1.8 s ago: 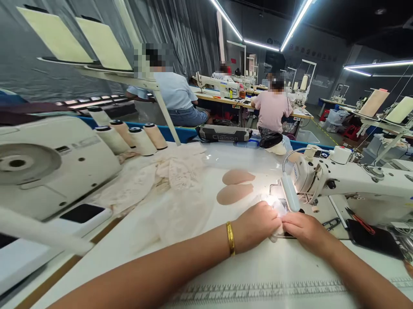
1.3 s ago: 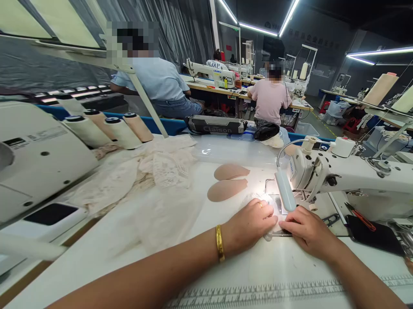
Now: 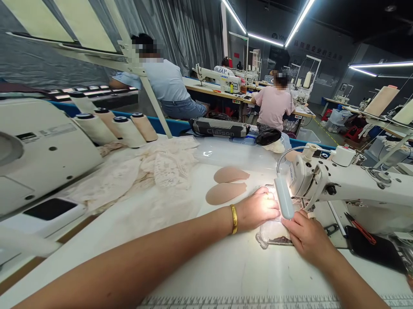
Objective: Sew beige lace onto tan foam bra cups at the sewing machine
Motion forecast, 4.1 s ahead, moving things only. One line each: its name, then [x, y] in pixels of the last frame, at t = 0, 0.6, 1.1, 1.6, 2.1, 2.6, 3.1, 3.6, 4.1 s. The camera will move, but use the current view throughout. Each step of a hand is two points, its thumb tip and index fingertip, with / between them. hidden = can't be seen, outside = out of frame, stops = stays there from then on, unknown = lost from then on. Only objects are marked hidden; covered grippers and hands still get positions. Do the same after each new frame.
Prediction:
foam bra cup with beige lace: [274, 215] [274, 203] [259, 248] [256, 248] [262, 244] [267, 245] [273, 265] [283, 256] [285, 253]
left hand: [276, 214]/[275, 217] [270, 203]/[272, 209] [255, 257]/[264, 249] [260, 268]/[271, 238] [254, 226]/[257, 224] [266, 229]/[269, 227] [256, 264]/[259, 280] [263, 244]/[272, 258] [266, 243]/[275, 255]
right hand: [295, 228]/[283, 226] [293, 225]/[285, 224] [268, 262]/[270, 242] [273, 256]/[280, 220] [273, 252]/[285, 222] [275, 253]/[288, 222] [287, 237]/[282, 243] [294, 228]/[283, 230] [296, 224]/[285, 225]

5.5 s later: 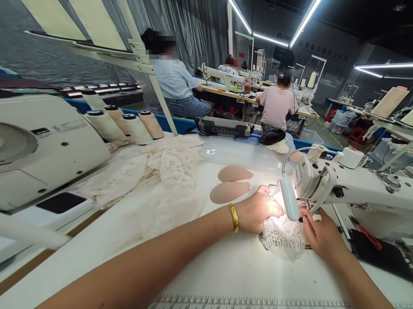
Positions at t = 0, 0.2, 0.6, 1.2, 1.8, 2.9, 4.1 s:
foam bra cup with beige lace: [283, 228] [283, 229] [279, 226] [285, 225] [282, 219] [283, 218] [280, 215]
left hand: [269, 227]/[271, 229] [269, 224]/[271, 227] [263, 226]/[273, 224] [261, 230]/[269, 233] [264, 218]/[273, 227] [269, 217]/[273, 226] [276, 231]/[269, 232]
right hand: [305, 218]/[298, 218] [305, 216]/[298, 218] [292, 235]/[288, 224] [307, 222]/[295, 225] [295, 223]/[288, 221] [303, 217]/[300, 218] [295, 231]/[289, 234]

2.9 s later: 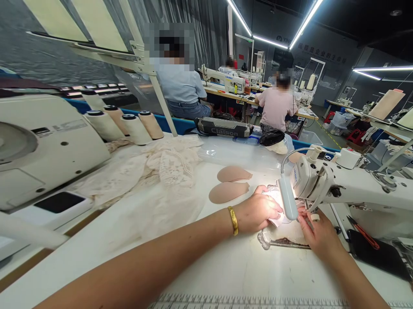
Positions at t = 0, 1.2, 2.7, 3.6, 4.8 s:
foam bra cup with beige lace: [281, 218] [280, 215] [274, 194] stops
foam bra cup with beige lace: [168, 212] [168, 212] [168, 212] [232, 264] [243, 261]
left hand: [268, 217]/[272, 226] [274, 231]/[268, 232] [216, 280]/[218, 281] [232, 235]/[227, 222] [247, 176]/[238, 181]
right hand: [301, 217]/[298, 218] [294, 231]/[288, 234] [277, 252]/[268, 250] [256, 248]/[255, 252] [265, 225]/[269, 221]

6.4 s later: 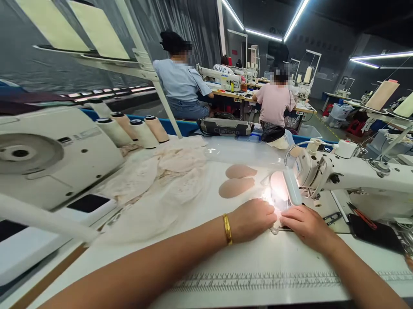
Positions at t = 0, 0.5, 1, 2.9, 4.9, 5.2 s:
foam bra cup with beige lace: [274, 228] [275, 228] [275, 231] [283, 204] [271, 234] [272, 233]
right hand: [292, 220]/[280, 223] [292, 225]/[280, 226] [292, 226]/[279, 229] [298, 212]/[295, 218] [307, 220]/[297, 215] [288, 235]/[296, 211]

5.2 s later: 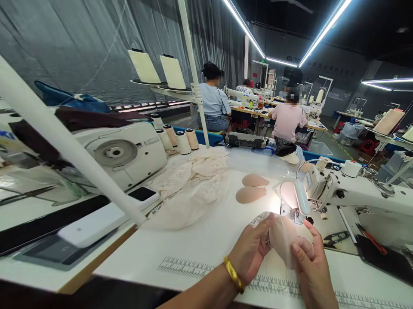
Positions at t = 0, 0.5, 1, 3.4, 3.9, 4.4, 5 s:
foam bra cup with beige lace: [281, 237] [286, 237] [304, 257] [294, 234] [296, 230] [298, 227] [291, 217]
left hand: [276, 214]/[278, 220] [286, 220]/[287, 223] [294, 283]/[286, 283] [279, 219]/[279, 226] unknown
right hand: [295, 241]/[304, 222] [296, 241]/[305, 223] [303, 239]/[307, 229] [304, 234]/[297, 239] [313, 228]/[304, 229] [313, 221]/[306, 218] [307, 228]/[297, 224]

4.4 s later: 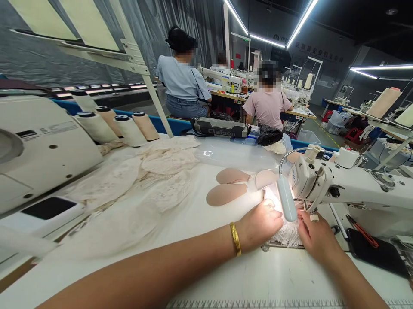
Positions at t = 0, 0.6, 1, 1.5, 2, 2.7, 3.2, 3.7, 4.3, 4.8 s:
foam bra cup with beige lace: [264, 180] [264, 180] [264, 180] [264, 180] [264, 180] [264, 180] [264, 180] [264, 180] [260, 181] [250, 200]
foam bra cup with beige lace: [285, 228] [277, 218] [281, 226] [282, 226] [283, 225] [284, 226] [283, 224] [279, 219] [274, 203] [276, 203]
left hand: [274, 224]/[278, 230] [265, 239]/[270, 232] [263, 229]/[269, 230] [268, 223]/[265, 232] [267, 222]/[266, 229] [266, 222]/[266, 231] [266, 223]/[269, 230] [272, 224]/[267, 230] [253, 193]/[262, 194] [276, 224]/[276, 226]
right hand: [303, 221]/[294, 217] [295, 229]/[284, 225] [301, 226]/[287, 215] [298, 225]/[285, 212] [297, 224]/[286, 210] [300, 217]/[296, 220] [299, 224]/[292, 225] [297, 230]/[287, 233] [295, 226]/[289, 230] [295, 226]/[292, 232]

